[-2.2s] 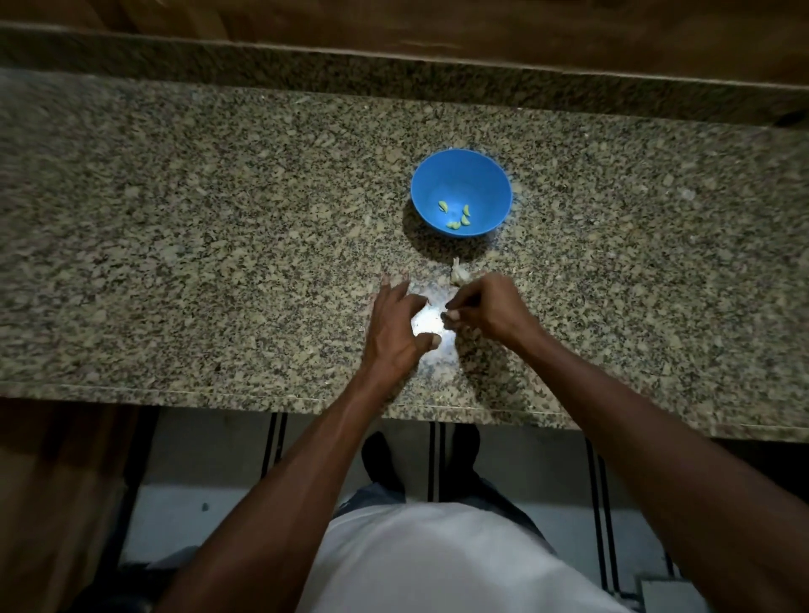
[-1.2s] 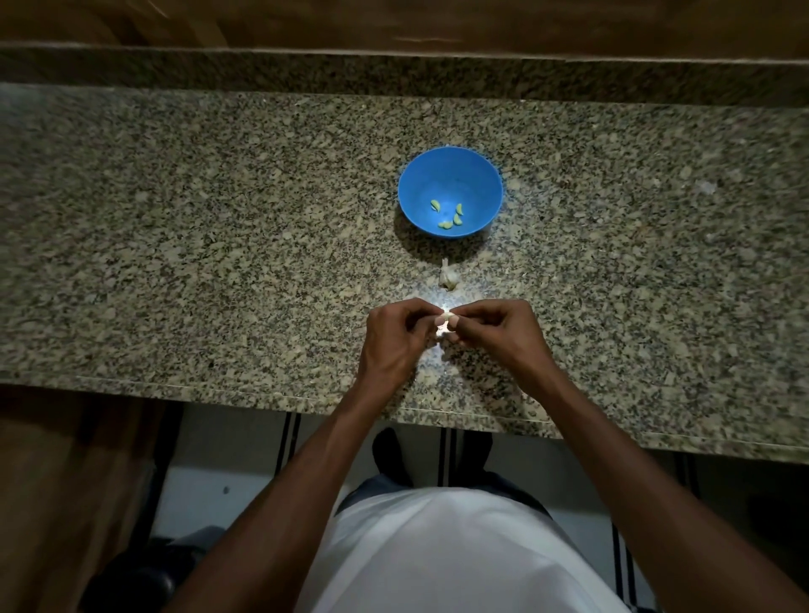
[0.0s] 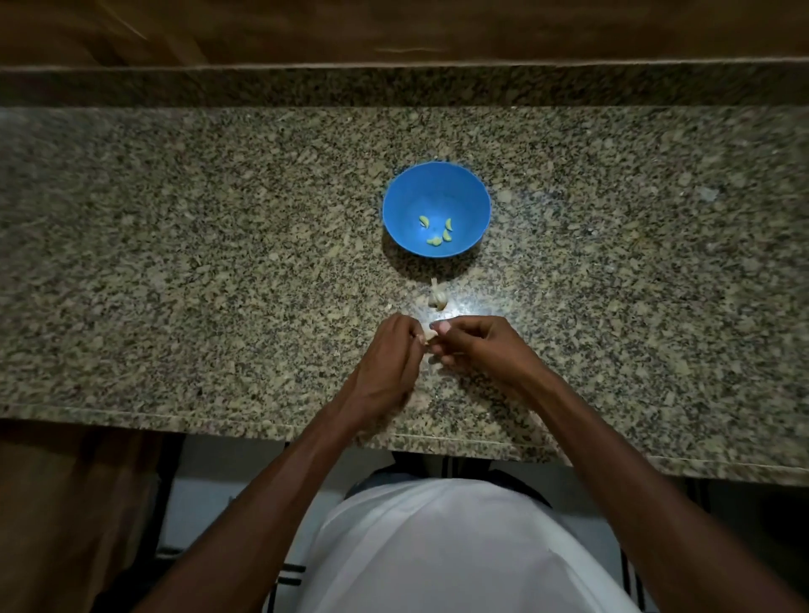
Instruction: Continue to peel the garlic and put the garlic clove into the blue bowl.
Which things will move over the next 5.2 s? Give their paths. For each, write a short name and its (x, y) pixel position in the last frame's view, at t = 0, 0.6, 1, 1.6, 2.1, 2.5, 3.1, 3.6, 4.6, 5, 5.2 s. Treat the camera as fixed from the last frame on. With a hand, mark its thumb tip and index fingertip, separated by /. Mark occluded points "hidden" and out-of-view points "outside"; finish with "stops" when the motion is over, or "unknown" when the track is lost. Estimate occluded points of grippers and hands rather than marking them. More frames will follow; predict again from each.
garlic clove: (430, 334) (419, 337) (423, 340) (431, 342) (438, 344) (432, 343) (422, 346) (419, 353) stops
left hand: (417, 335)/(419, 340) (419, 344)/(420, 355) (422, 346)/(424, 358) (426, 345)/(418, 344) (419, 352)/(423, 344) (407, 339)/(414, 333) (423, 350)/(417, 349) (421, 357)/(419, 361) (415, 358)/(416, 365) (413, 359)/(418, 365) (416, 345)/(422, 362)
right hand: (441, 329)/(433, 331) (425, 344)/(423, 335) (426, 347)/(425, 339) (437, 347)/(434, 336) (442, 351)/(436, 342) (435, 350)/(429, 341) (426, 349)/(425, 344) (423, 357)/(423, 352) stops

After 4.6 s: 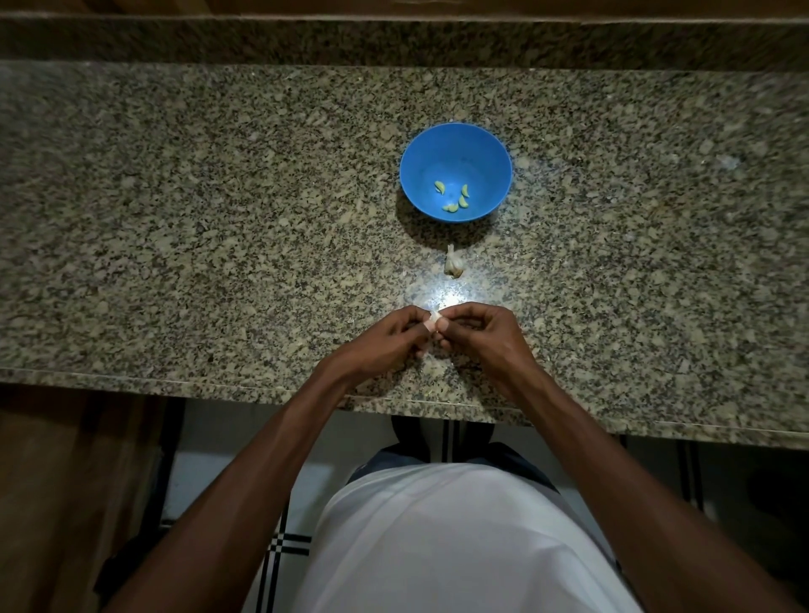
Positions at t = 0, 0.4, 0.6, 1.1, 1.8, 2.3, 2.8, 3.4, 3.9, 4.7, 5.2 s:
garlic clove: (435, 317) (437, 316) (435, 321) (439, 312) (437, 316) (442, 309) (439, 293) (438, 295) (432, 298) (443, 294) (439, 291)
left hand: (434, 324)/(433, 332) (432, 325)/(436, 332) (435, 310)/(439, 328) (438, 302)/(447, 320) (434, 310)/(437, 322) (436, 304)/(430, 303) (422, 284)/(420, 286) (433, 298)/(432, 288) (425, 301)/(424, 295) (425, 299)/(433, 290) (431, 298)/(431, 286)
right hand: (439, 326)/(441, 319) (440, 326)/(440, 317) (440, 324)/(438, 314) (443, 322)/(444, 311) (437, 326)/(439, 313) (438, 321)/(444, 306) (443, 301)/(444, 293) (443, 304)/(444, 301) (436, 308)/(430, 306) (447, 298)/(442, 292) (446, 299)/(437, 298)

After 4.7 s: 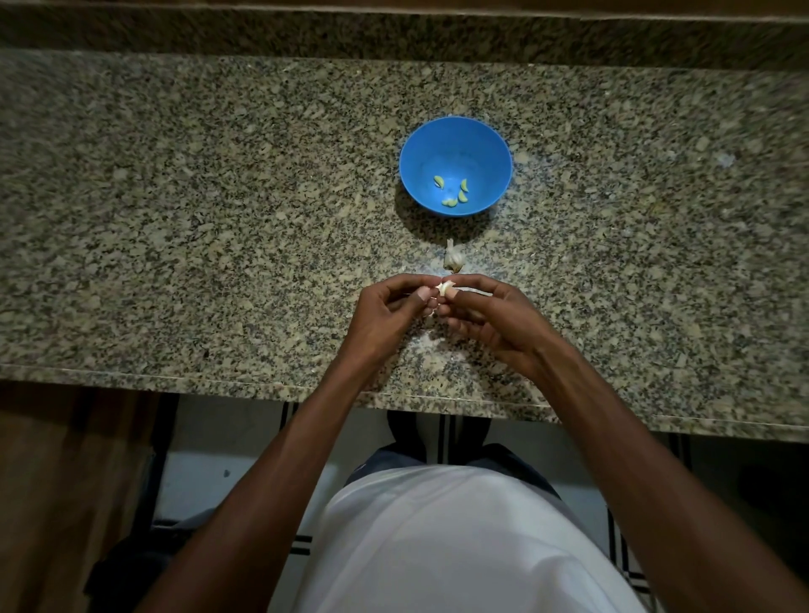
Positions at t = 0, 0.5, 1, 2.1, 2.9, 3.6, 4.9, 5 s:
garlic clove: (444, 288) (440, 285) (433, 293) (435, 293) (435, 292) (435, 298) stops
left hand: (426, 293)/(434, 284) (431, 292)/(432, 280) (428, 294)/(430, 286) (437, 295)/(429, 289) (418, 296)/(422, 292) (424, 300)/(424, 295) (426, 295)/(426, 305) (424, 302)/(425, 310)
right hand: (448, 292)/(442, 287) (446, 293)/(438, 292) (440, 297)/(439, 288) (436, 291)/(432, 283) (440, 297)/(434, 292) (441, 302)/(441, 296) (439, 310)/(432, 305) (441, 311)/(436, 308)

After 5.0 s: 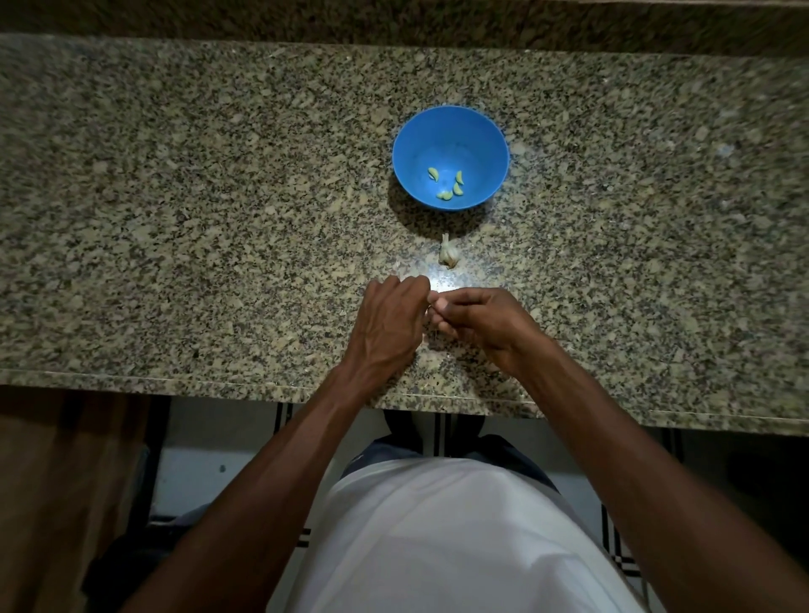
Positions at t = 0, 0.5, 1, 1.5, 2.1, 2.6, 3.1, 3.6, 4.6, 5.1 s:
garlic clove: (431, 301) (427, 290) (425, 292) (436, 293) (425, 297) (427, 285) (424, 289) (424, 280) (427, 288) (481, 278)
left hand: (419, 299)/(421, 308) (418, 271)/(413, 299) (419, 276)/(415, 302) (413, 308)/(419, 300) (421, 301)/(417, 294) (422, 286)/(416, 283) (422, 288)/(416, 284) (422, 283)/(415, 279) (417, 292)/(412, 285) (413, 295)/(414, 287)
right hand: (437, 308)/(432, 305) (434, 287)/(433, 291) (431, 294)/(429, 288) (437, 305)/(439, 286) (431, 303)/(429, 291) (429, 293)/(429, 287) (429, 295)/(429, 288) (424, 288)/(427, 281) (434, 286)/(423, 279) (487, 277)/(479, 267)

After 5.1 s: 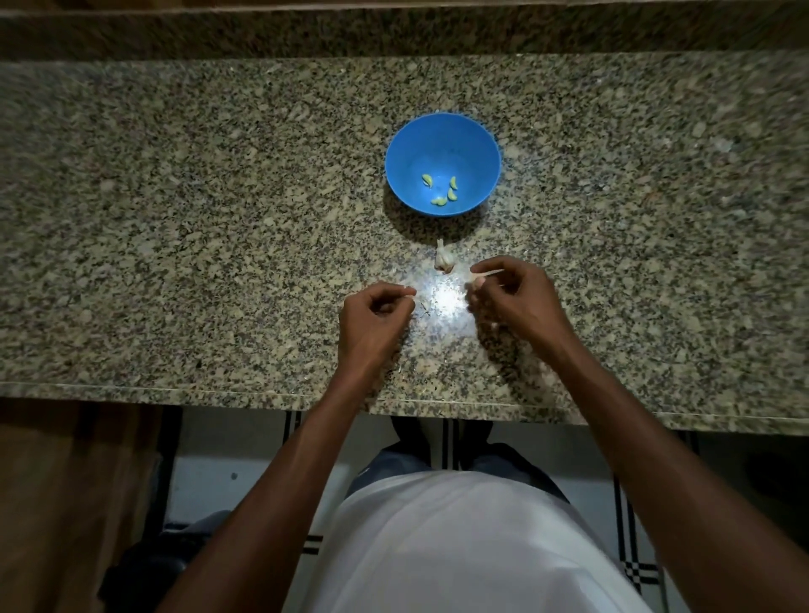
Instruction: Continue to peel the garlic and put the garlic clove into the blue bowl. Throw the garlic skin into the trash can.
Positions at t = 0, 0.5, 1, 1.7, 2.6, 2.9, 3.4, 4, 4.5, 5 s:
garlic clove: (477, 282) (492, 251) (494, 248) (494, 248) (494, 248) (494, 248) (494, 248) (494, 248) (494, 248) hidden
garlic skin scraps: (432, 344) (432, 344) (415, 322) (413, 339) (400, 342) (388, 347) (394, 352) (398, 360) (280, 336) (58, 607)
left hand: (408, 301)/(409, 293) (390, 294)/(381, 301) (357, 299)/(363, 289) (359, 300)/(362, 293) (361, 325)/(358, 312) (363, 329)/(359, 315) (361, 334)/(357, 321) (353, 341)/(349, 334) (264, 383)/(261, 376) outside
right hand: (482, 281)/(474, 272) (499, 250)/(502, 250) (417, 329)/(416, 335) (427, 350)/(406, 327) (399, 346)/(406, 336) (389, 357)/(386, 352) (404, 394)/(389, 360) (408, 374)/(401, 369) (277, 342)/(271, 339) outside

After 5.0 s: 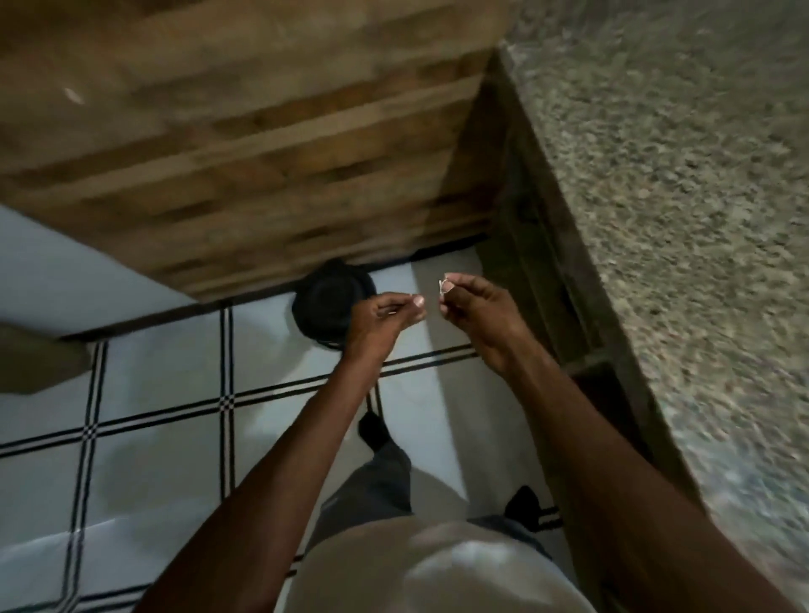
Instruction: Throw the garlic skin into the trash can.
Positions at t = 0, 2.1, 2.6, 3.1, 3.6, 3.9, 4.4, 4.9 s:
left hand: (420, 306)/(416, 305) (313, 310)/(315, 311) (315, 287)/(324, 293) (314, 293)/(323, 292) (326, 261)/(326, 268) (399, 257)/(400, 259) outside/(797, 463) outside
right hand: (444, 292)/(443, 286) (333, 305)/(330, 301) (326, 304)/(330, 302) (325, 305)/(330, 300) (362, 270)/(373, 272) (444, 286)/(457, 288) outside outside

